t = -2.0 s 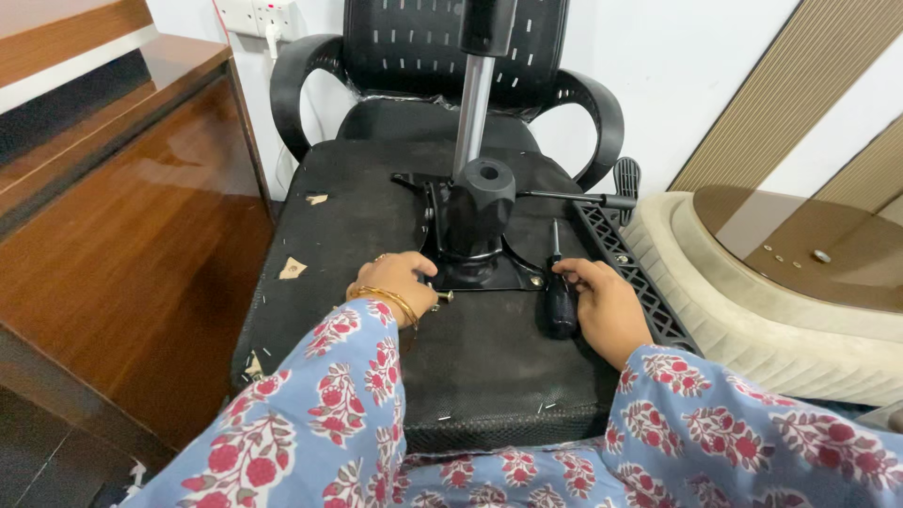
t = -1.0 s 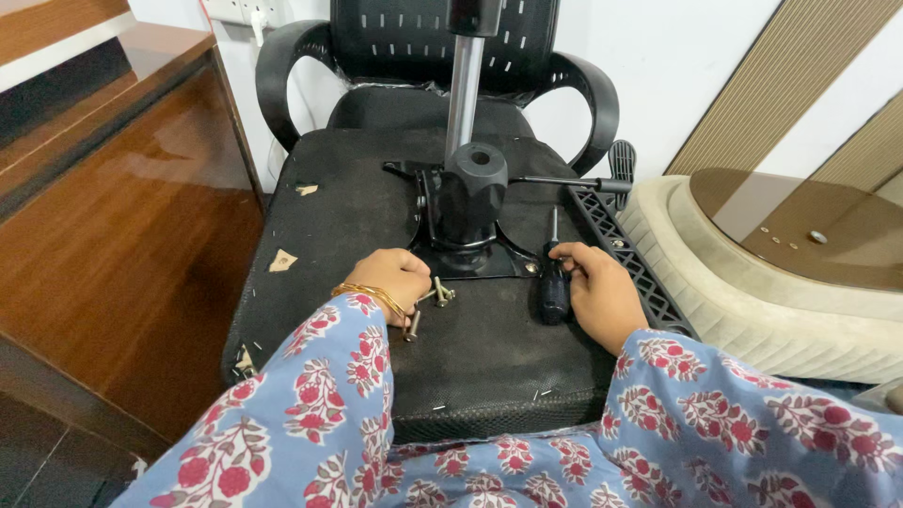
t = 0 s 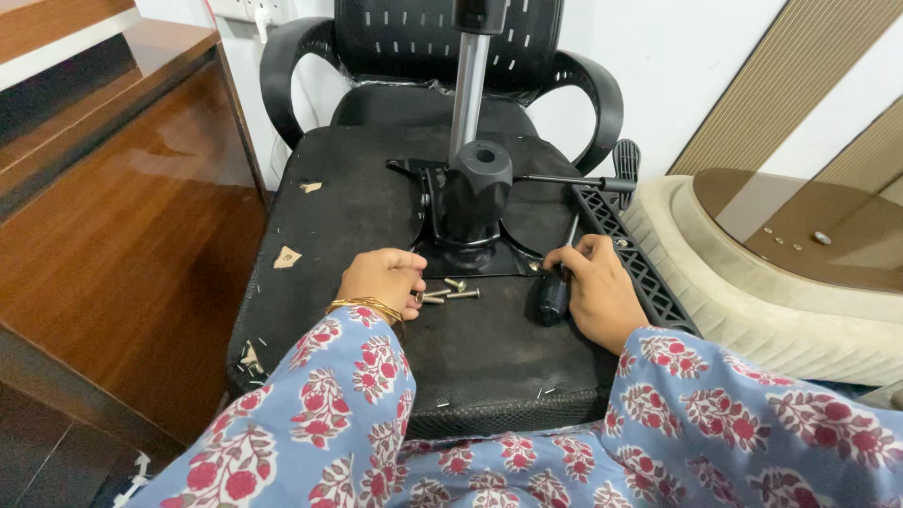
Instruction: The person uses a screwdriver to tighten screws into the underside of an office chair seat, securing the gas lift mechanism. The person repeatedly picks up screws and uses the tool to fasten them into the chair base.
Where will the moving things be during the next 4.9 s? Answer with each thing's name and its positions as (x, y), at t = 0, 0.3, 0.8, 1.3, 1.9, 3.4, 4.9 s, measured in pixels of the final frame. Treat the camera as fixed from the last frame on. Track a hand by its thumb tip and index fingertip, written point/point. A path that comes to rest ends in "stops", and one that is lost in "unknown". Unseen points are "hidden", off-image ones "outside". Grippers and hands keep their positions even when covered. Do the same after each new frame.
black-handled screwdriver: (557, 282) (555, 282) (557, 284) (566, 273) (515, 187) (335, 361) (332, 247)
metal screw: hidden hidden hidden (413, 248) (219, 316) (221, 360) (228, 360)
metal screw: (464, 295) (464, 295) (482, 299) (445, 282) stops
left hand: (415, 270)/(423, 263) (428, 279)/(438, 266) (467, 300)/(465, 293) (414, 259)/(409, 254) (244, 308)/(252, 295) (250, 345)/(257, 332) (256, 335)/(279, 320)
right hand: (573, 277)/(549, 264) (575, 277)/(550, 263) (577, 279)/(552, 264) (579, 283)/(570, 245) (479, 205)/(506, 185) (311, 374)/(314, 330) (295, 273)/(316, 248)

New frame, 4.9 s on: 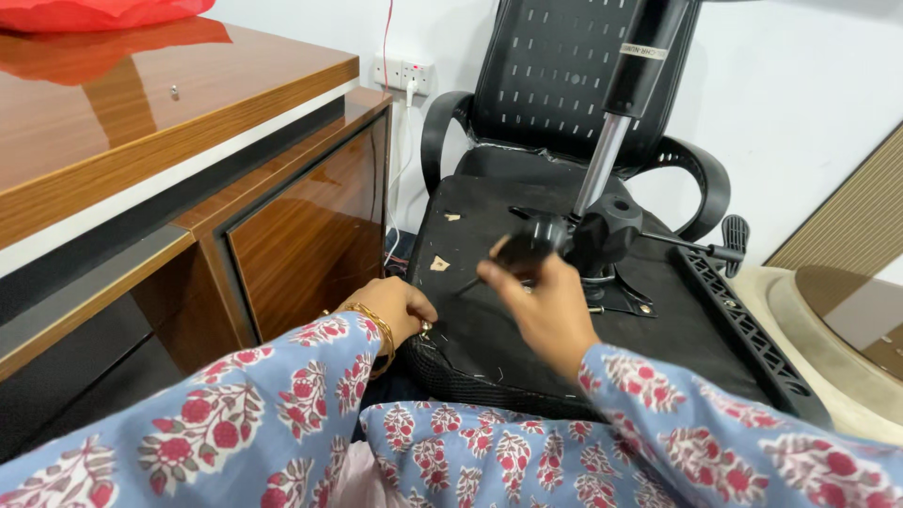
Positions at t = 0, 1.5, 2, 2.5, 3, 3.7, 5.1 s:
black-handled screwdriver: (515, 258) (466, 217) (463, 213) (460, 208) (460, 206) (457, 200) (443, 199)
left hand: (417, 324)/(432, 317) (418, 303)/(427, 291) (452, 290)/(431, 264) (457, 271)/(442, 261) (458, 249)/(441, 244) (458, 242)/(438, 232) (460, 241)/(430, 223)
right hand: (485, 273)/(497, 259) (442, 227)/(457, 220) (436, 229)/(451, 215) (442, 198)/(450, 160) (436, 187)/(447, 148) (444, 185)/(454, 163) (432, 190)/(445, 175)

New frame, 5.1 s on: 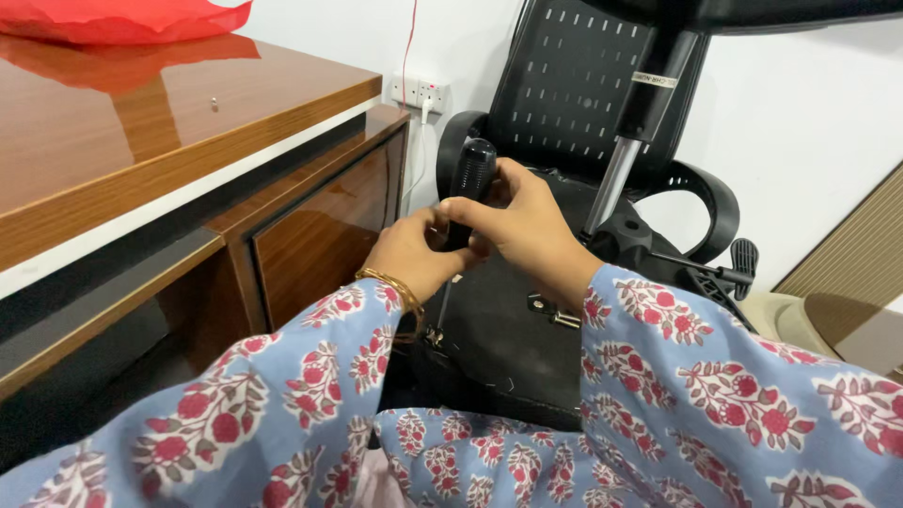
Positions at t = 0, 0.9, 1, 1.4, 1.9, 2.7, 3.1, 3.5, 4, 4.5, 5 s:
black-handled screwdriver: (463, 216) (482, 221) (477, 224) (478, 218) (483, 220) (468, 219) (481, 222) stops
right hand: (453, 207)/(465, 193) (462, 214)/(473, 193) (480, 207)/(475, 188) (463, 216)/(467, 192) (473, 207)/(474, 181) (465, 215)/(476, 187) (463, 221)/(473, 196) (467, 225)/(496, 199) (455, 226)/(486, 204) (458, 222)/(480, 198) (475, 199)/(477, 193)

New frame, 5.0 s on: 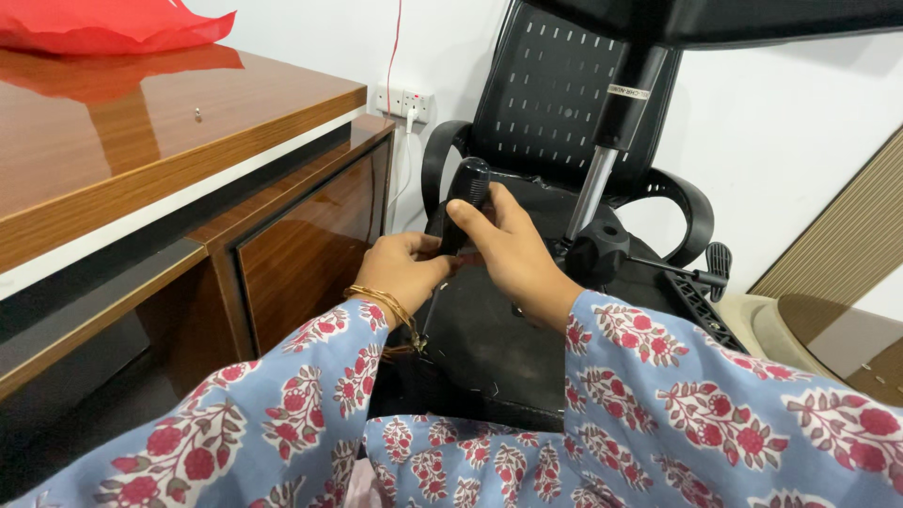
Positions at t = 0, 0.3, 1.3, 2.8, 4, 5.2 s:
right hand: (456, 204)/(457, 198) (439, 214)/(453, 197) (444, 225)/(457, 203) (448, 223)/(462, 195) (452, 229)/(452, 201) (439, 233)/(450, 204)

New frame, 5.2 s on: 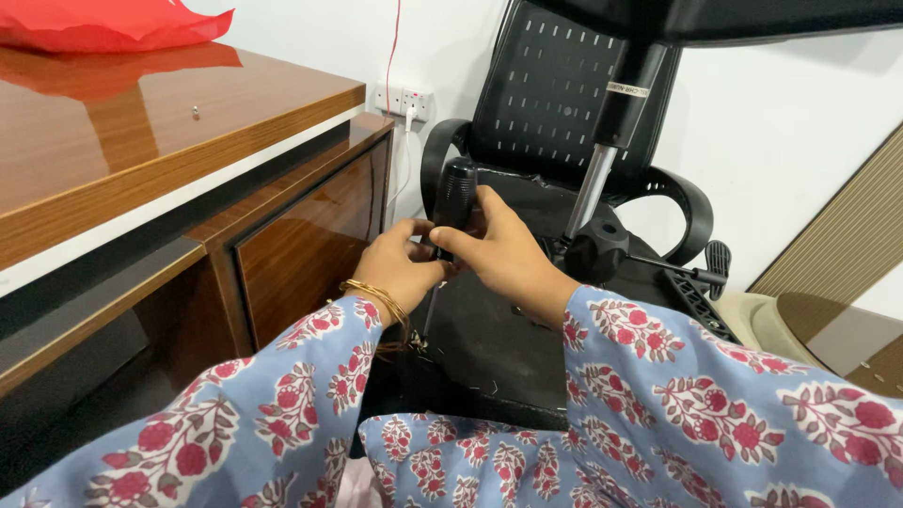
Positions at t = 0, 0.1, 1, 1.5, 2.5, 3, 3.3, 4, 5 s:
left hand: (455, 267)/(434, 231) (461, 269)/(440, 233) (453, 264)/(435, 231) (455, 262)/(428, 231) (454, 260)/(432, 228) (451, 259)/(441, 228) (470, 268)/(435, 235) (459, 266)/(438, 255) (451, 256)/(428, 237)

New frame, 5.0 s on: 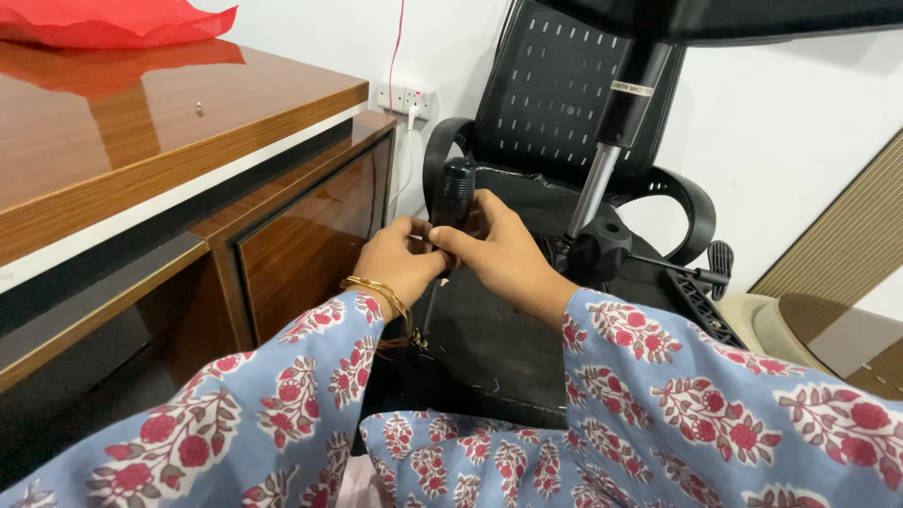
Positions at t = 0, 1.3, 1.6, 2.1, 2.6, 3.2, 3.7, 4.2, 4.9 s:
left hand: (454, 256)/(431, 236) (460, 265)/(439, 230) (465, 270)/(438, 233) (453, 269)/(431, 231) (455, 265)/(432, 224) (458, 260)/(445, 232) (456, 266)/(429, 232) (454, 260)/(431, 225) (456, 264)/(425, 214)
right hand: (438, 233)/(446, 213) (439, 237)/(444, 219) (445, 237)/(448, 219) (446, 237)/(453, 213) (439, 244)/(440, 229) (438, 233)/(443, 217) (437, 240)/(446, 220) (443, 239)/(448, 222) (443, 237)/(450, 231)

